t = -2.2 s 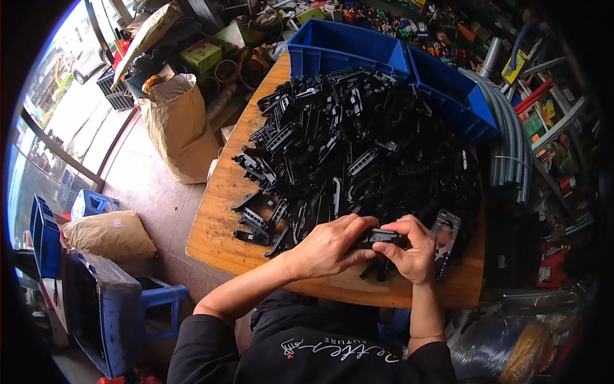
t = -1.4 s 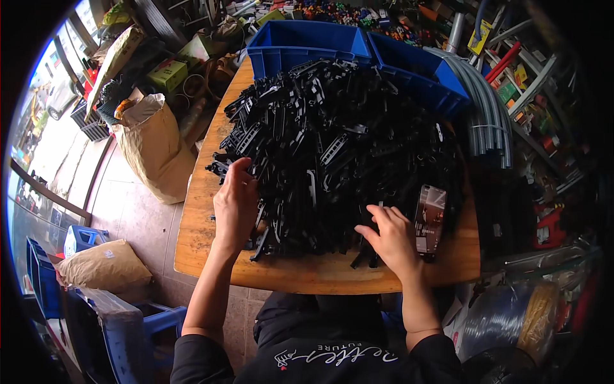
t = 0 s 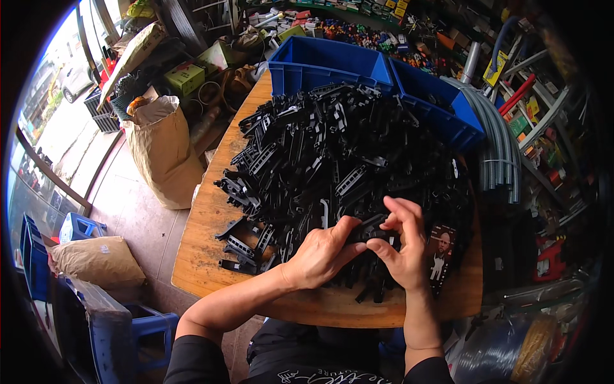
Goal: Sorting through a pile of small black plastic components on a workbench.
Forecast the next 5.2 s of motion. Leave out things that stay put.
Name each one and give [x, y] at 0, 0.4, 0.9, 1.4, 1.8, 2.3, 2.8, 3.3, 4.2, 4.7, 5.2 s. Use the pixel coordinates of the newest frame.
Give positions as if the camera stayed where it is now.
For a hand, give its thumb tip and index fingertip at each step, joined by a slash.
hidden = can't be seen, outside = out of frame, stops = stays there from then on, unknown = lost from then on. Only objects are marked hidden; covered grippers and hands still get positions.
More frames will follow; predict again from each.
black plastic clip assembly: [370, 228] [371, 242] [376, 241] [428, 144] hidden hidden hidden hidden hidden hidden hidden
black plastic clip assembly: hidden hidden hidden hidden [282, 173] [330, 211] [345, 209] [356, 217] [368, 236] [372, 240] [376, 245]
left hand: [362, 248]/[356, 227] [364, 262]/[357, 240] [371, 258]/[365, 234] [319, 189]/[307, 168] [288, 175]/[293, 164] [337, 221]/[342, 194] [342, 213]/[351, 200] [358, 235]/[367, 228] [368, 256]/[354, 238] [369, 259]/[354, 244] [372, 268]/[365, 241]
right hand: [367, 241]/[386, 206] [369, 252]/[377, 235] [369, 262]/[375, 231] [432, 149]/[435, 142] [404, 212]/[403, 193] [383, 245]/[387, 240] [375, 260]/[379, 249] [381, 243]/[382, 231] [375, 248]/[384, 237] [373, 252]/[377, 226] [375, 251]/[382, 236]

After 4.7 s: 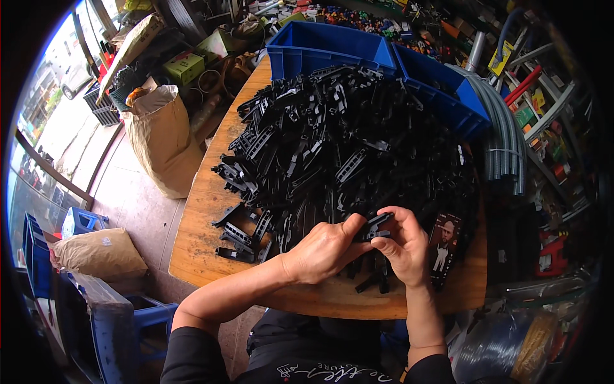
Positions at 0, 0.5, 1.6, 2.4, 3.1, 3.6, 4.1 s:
black plastic clip assembly: hidden hidden hidden [374, 221] [378, 237] [394, 185] hidden
left hand: [370, 247]/[354, 231] [373, 256]/[367, 228] [298, 188]/[309, 177] [369, 246]/[365, 213] [373, 255]/[363, 237] [357, 216]/[356, 175] [338, 198]/[337, 184]
right hand: [375, 240]/[380, 212] [377, 239]/[385, 223] [396, 249]/[401, 240] [377, 228]/[385, 226] [371, 243]/[382, 222] [397, 193]/[413, 178] [385, 242]/[391, 223]

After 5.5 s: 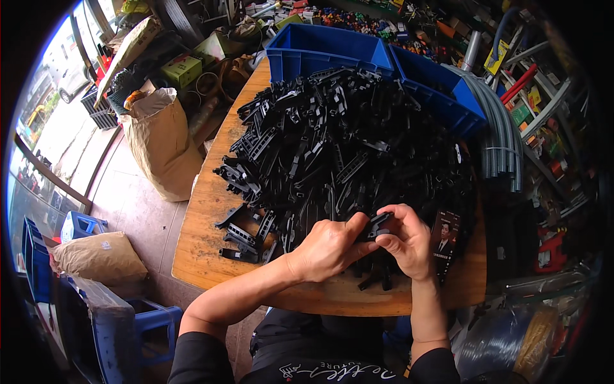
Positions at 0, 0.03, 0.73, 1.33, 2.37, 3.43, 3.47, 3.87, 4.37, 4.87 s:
black plastic clip assembly: [376, 226] [375, 226] [455, 80] hidden hidden hidden hidden hidden hidden hidden
black plastic clip assembly: hidden hidden hidden hidden [376, 225] [382, 253] [385, 249] [387, 236] hidden hidden
left hand: [377, 246]/[357, 233] [376, 246]/[357, 233] [345, 195]/[335, 173] [325, 199]/[332, 183] [372, 243]/[365, 221] [378, 269]/[369, 249] [381, 267]/[372, 246] [381, 254]/[375, 228] [338, 193]/[350, 168] [354, 207]/[352, 194]
right hand: [378, 239]/[382, 206] [377, 239]/[381, 209] [460, 93]/[468, 84] [375, 257]/[381, 246] [382, 232]/[386, 217] [384, 257]/[388, 242] [385, 257]/[390, 241] [386, 245]/[395, 224] [431, 198]/[432, 178] [372, 270]/[376, 250]

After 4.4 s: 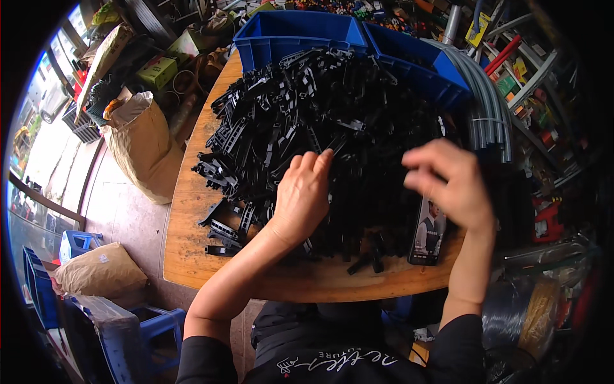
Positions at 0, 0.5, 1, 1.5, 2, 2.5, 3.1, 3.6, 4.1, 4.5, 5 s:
black plastic clip assembly: hidden [337, 173] [338, 180] [343, 179] [358, 191] [359, 192] [365, 208] [375, 211] hidden hidden hidden
black plastic clip assembly: hidden hidden hidden hidden hidden hidden hidden hidden hidden [306, 160] [325, 170]
left hand: [315, 180]/[324, 153] [332, 192]/[329, 179] [337, 191]/[333, 185] [341, 199]/[337, 178] [358, 211]/[348, 188] [354, 214]/[349, 187] [361, 225]/[351, 212] [369, 231]/[360, 214] [336, 148]/[339, 121] [305, 170]/[314, 145] [317, 180]/[315, 166]
right hand: [410, 176]/[409, 154] [359, 254]/[362, 233] [364, 227]/[368, 216] [374, 191]/[373, 179] [367, 199]/[372, 190] [361, 208]/[371, 167] [363, 215]/[370, 200] [365, 220]/[372, 202] [445, 43]/[454, 25] [364, 252]/[366, 237] [363, 222]/[366, 213]

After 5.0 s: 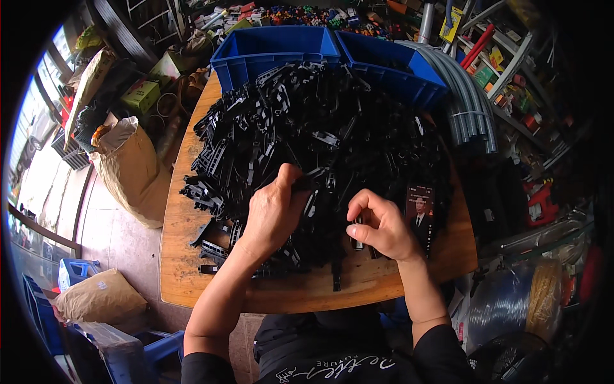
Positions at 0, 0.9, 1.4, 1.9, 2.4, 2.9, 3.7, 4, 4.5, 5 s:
black plastic clip assembly: [305, 182] [344, 209] [353, 216] [363, 139] hidden hidden hidden hidden hidden hidden
black plastic clip assembly: hidden hidden hidden hidden hidden hidden hidden hidden [349, 192] [347, 207]
small black plastic lever: hidden hidden hidden hidden hidden hidden [343, 248] [341, 250] [356, 223] [352, 213]
left hand: [298, 192]/[295, 179] [340, 225]/[333, 202] [347, 234]/[335, 218] [332, 213]/[323, 177] [340, 263]/[348, 252] [350, 205]/[355, 173] [334, 209]/[348, 201] [332, 216]/[345, 206] [341, 201]/[339, 209] [347, 230]/[332, 206]
right hand: [348, 229]/[350, 220] [349, 214]/[353, 201] [352, 221]/[358, 209] [379, 131]/[388, 126] [367, 230]/[366, 214] [361, 231]/[369, 223] [337, 255]/[342, 243] [336, 258]/[341, 245] [346, 231]/[349, 214] [343, 225]/[346, 204]

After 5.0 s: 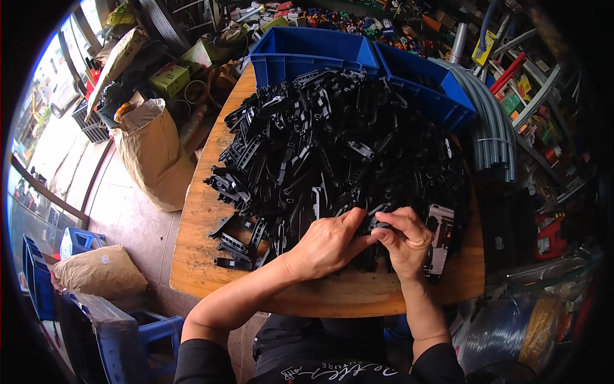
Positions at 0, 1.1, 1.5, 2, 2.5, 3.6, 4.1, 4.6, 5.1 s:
black plastic clip assembly: [376, 219] [452, 89] hidden hidden hidden hidden hidden hidden hidden
black plastic clip assembly: hidden hidden hidden [343, 186] [366, 206] [375, 230] [381, 232] [374, 215] hidden
left hand: [373, 241]/[361, 216] [336, 207]/[342, 185] [334, 213]/[331, 195] [333, 187]/[338, 179] [357, 224]/[366, 218] [373, 249]/[353, 239] [377, 252]/[370, 231] [365, 230]/[364, 197] [315, 180]/[310, 171]
right hand: [370, 236]/[376, 217] [445, 97]/[458, 80] [385, 260]/[377, 252] [369, 236]/[375, 224] [385, 223]/[387, 201] [375, 238]/[381, 219] [377, 246]/[391, 224] [373, 230]/[384, 205] [465, 94]/[466, 81]

